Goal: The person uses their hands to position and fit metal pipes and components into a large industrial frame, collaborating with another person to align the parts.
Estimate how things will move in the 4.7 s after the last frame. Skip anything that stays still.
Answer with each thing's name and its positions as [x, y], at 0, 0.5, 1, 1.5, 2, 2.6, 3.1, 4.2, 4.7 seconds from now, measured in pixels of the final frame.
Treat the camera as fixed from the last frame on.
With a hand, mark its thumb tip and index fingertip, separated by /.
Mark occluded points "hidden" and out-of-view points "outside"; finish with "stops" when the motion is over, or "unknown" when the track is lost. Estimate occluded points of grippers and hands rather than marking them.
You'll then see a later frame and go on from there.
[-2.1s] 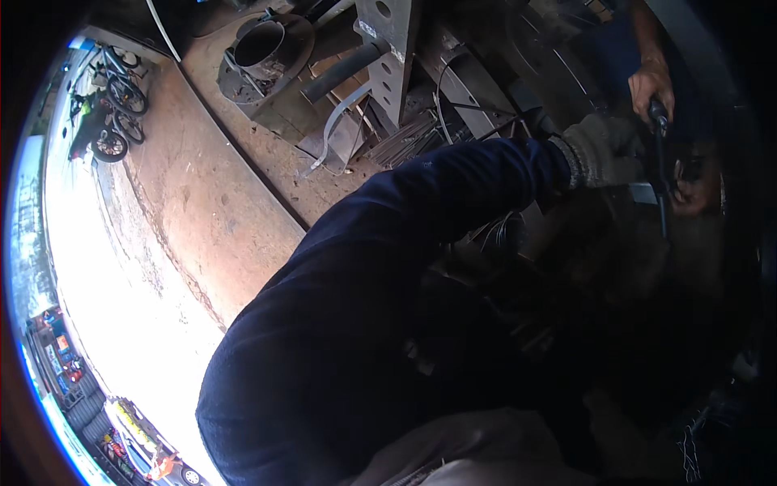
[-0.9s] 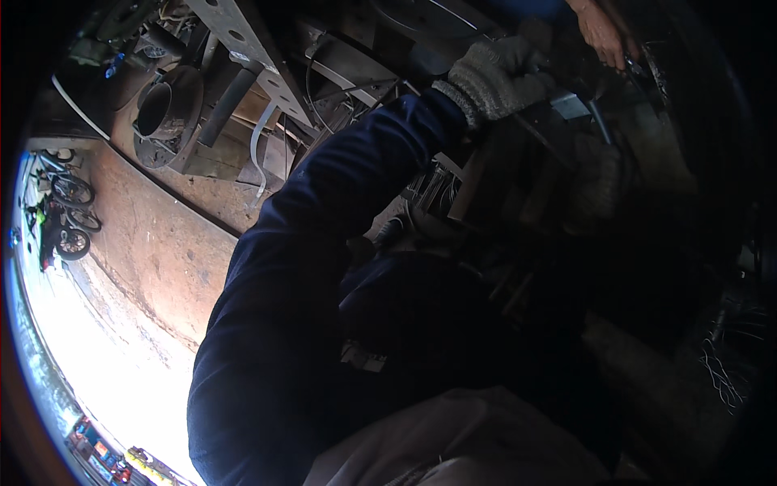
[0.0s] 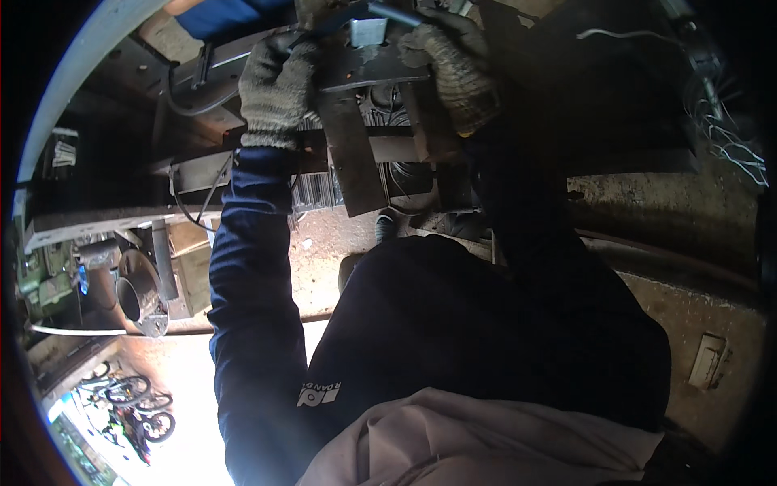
short dark metal pipe: [325, 24] [324, 35] hidden hidden hidden hidden [229, 148] [216, 201] [212, 188]
short gray metal pipe: [397, 15] [390, 23] [392, 24] [417, 38] [440, 52] hidden hidden [408, 71] [394, 70]
left hand: [306, 50]/[300, 39] [309, 57]/[305, 46] [281, 47]/[278, 38] [173, 166]/[176, 155] [244, 171]/[234, 156] [261, 168]/[250, 152] [251, 175]/[243, 163] [178, 203]/[191, 183] [195, 180]/[188, 163]
right hand: [421, 33]/[419, 13] [409, 37]/[408, 20] [420, 40]/[412, 31] [458, 65]/[448, 50] [475, 80]/[469, 62] [475, 54]/[470, 38] [473, 65]/[471, 59] [444, 76]/[450, 63] [419, 91]/[427, 66]

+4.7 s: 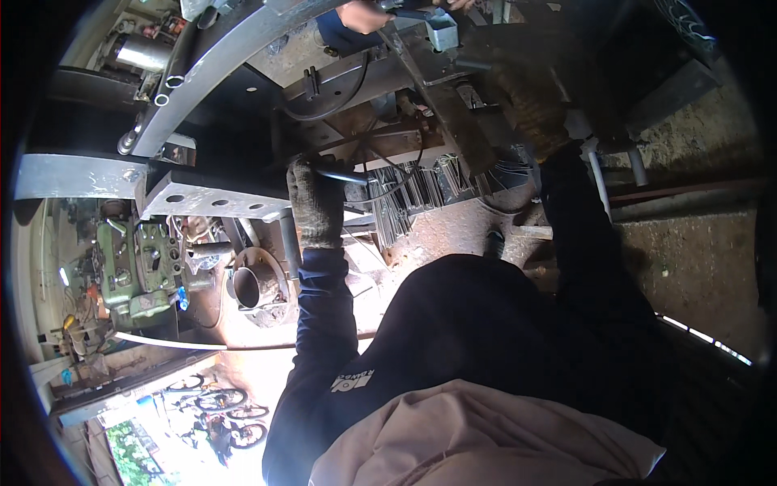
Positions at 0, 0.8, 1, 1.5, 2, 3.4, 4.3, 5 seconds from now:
short dark metal pipe: [340, 175] [131, 65] [132, 47] [236, 37] [372, 63] hidden hidden [406, 118]
left hand: [325, 168]/[315, 156] [141, 50]/[142, 57] [149, 45]/[142, 50] unknown
right hand: [496, 76]/[496, 58] [494, 85]/[494, 69] [495, 89]/[496, 71] [499, 85]/[500, 67] [501, 84]/[508, 63] [510, 85]/[509, 66] [494, 85]/[492, 68] [490, 81]/[491, 62]

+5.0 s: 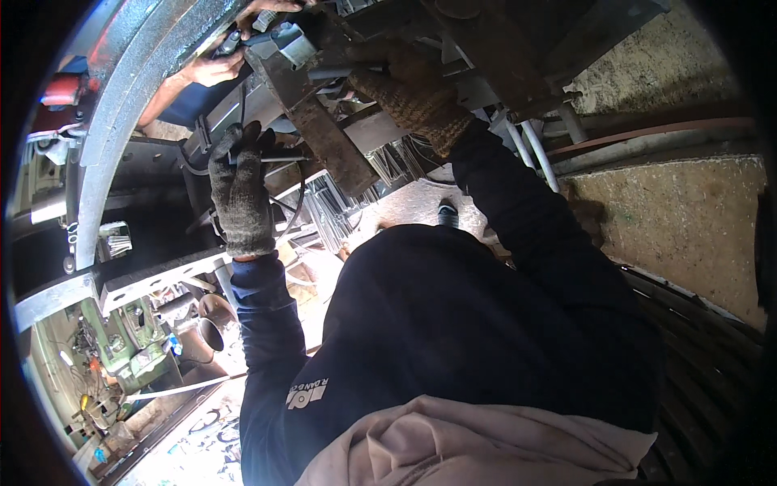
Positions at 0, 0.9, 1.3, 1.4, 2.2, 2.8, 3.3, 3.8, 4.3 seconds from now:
short dark metal pipe: [274, 157] [262, 109] [269, 70] [268, 71] [274, 74] stops
short gray metal pipe: [333, 73] [334, 48] [315, 30] [313, 31] [321, 31] stops
left hand: [254, 155]/[242, 132] [257, 135]/[247, 133] [273, 86]/[256, 83] [274, 86]/[255, 81] [282, 93]/[260, 82] [281, 95]/[261, 92] stops
right hand: [355, 80]/[353, 57] [358, 48]/[356, 30] [341, 26]/[334, 15] [337, 29]/[331, 17] [348, 45]/[344, 23] [345, 42]/[345, 24] [346, 43]/[346, 28] [342, 41]/[342, 28] [353, 45]/[344, 33]

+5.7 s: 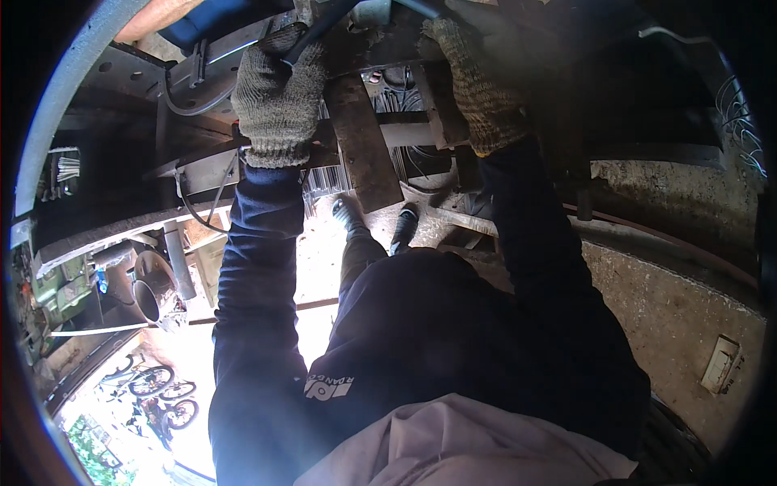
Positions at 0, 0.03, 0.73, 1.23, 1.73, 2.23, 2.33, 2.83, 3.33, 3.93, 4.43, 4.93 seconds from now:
left hand: [324, 52]/[292, 48] [324, 52]/[292, 48] [324, 51]/[292, 44] [325, 51]/[292, 44] [320, 44]/[297, 29] [322, 45]/[299, 29] [320, 45]/[300, 27] [322, 46]/[302, 26] [323, 44]/[303, 25] [321, 45]/[301, 28] [320, 44]/[297, 28] [320, 40]/[298, 23]

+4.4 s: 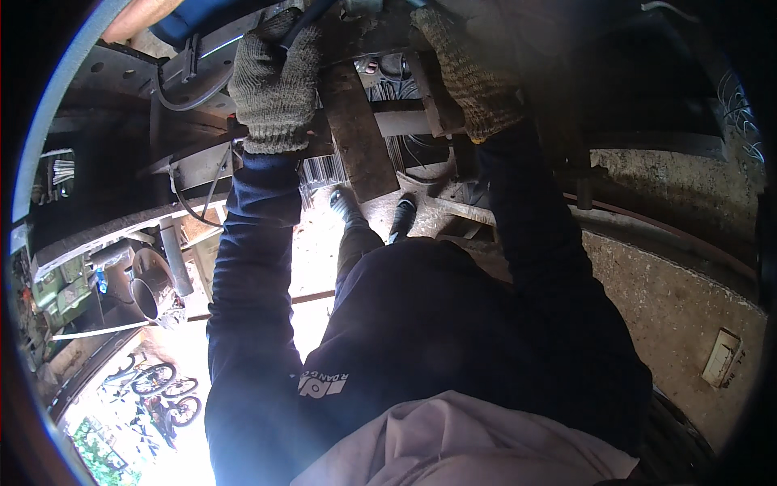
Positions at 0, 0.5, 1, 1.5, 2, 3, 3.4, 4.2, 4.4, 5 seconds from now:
short gray metal pipe: [416, 1] hidden hidden hidden [417, 0] outside outside outside stops
left hand: [312, 33]/[289, 18] [312, 29]/[290, 12] [311, 29]/[289, 15] [307, 32]/[282, 16] [305, 37]/[287, 20] [319, 34]/[293, 15] [316, 34]/[291, 14] [293, 37]/[284, 19] [294, 38]/[288, 24] [292, 43]/[283, 20]
right hand: [429, 14]/outside [430, 13]/outside [434, 14]/outside [433, 13]/outside [430, 13]/outside [427, 16]/[434, 0] [428, 14]/outside [443, 22]/outside [446, 26]/outside [447, 10]/outside

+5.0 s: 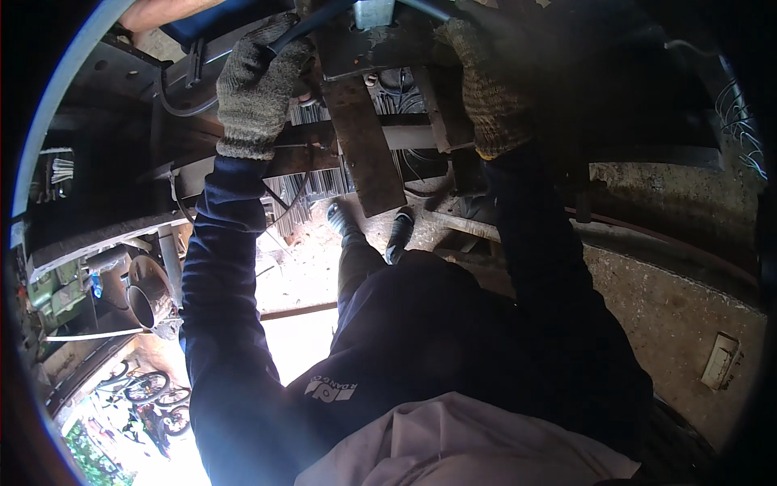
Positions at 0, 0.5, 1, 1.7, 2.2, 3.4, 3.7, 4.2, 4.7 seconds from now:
short dark metal pipe: [311, 22] [314, 23] [337, 24] [311, 23] [315, 16] stops
left hand: [298, 52]/[290, 28] [302, 53]/[295, 32] [323, 58]/[311, 43] [286, 47]/[285, 30] [293, 41]/[283, 21] stops

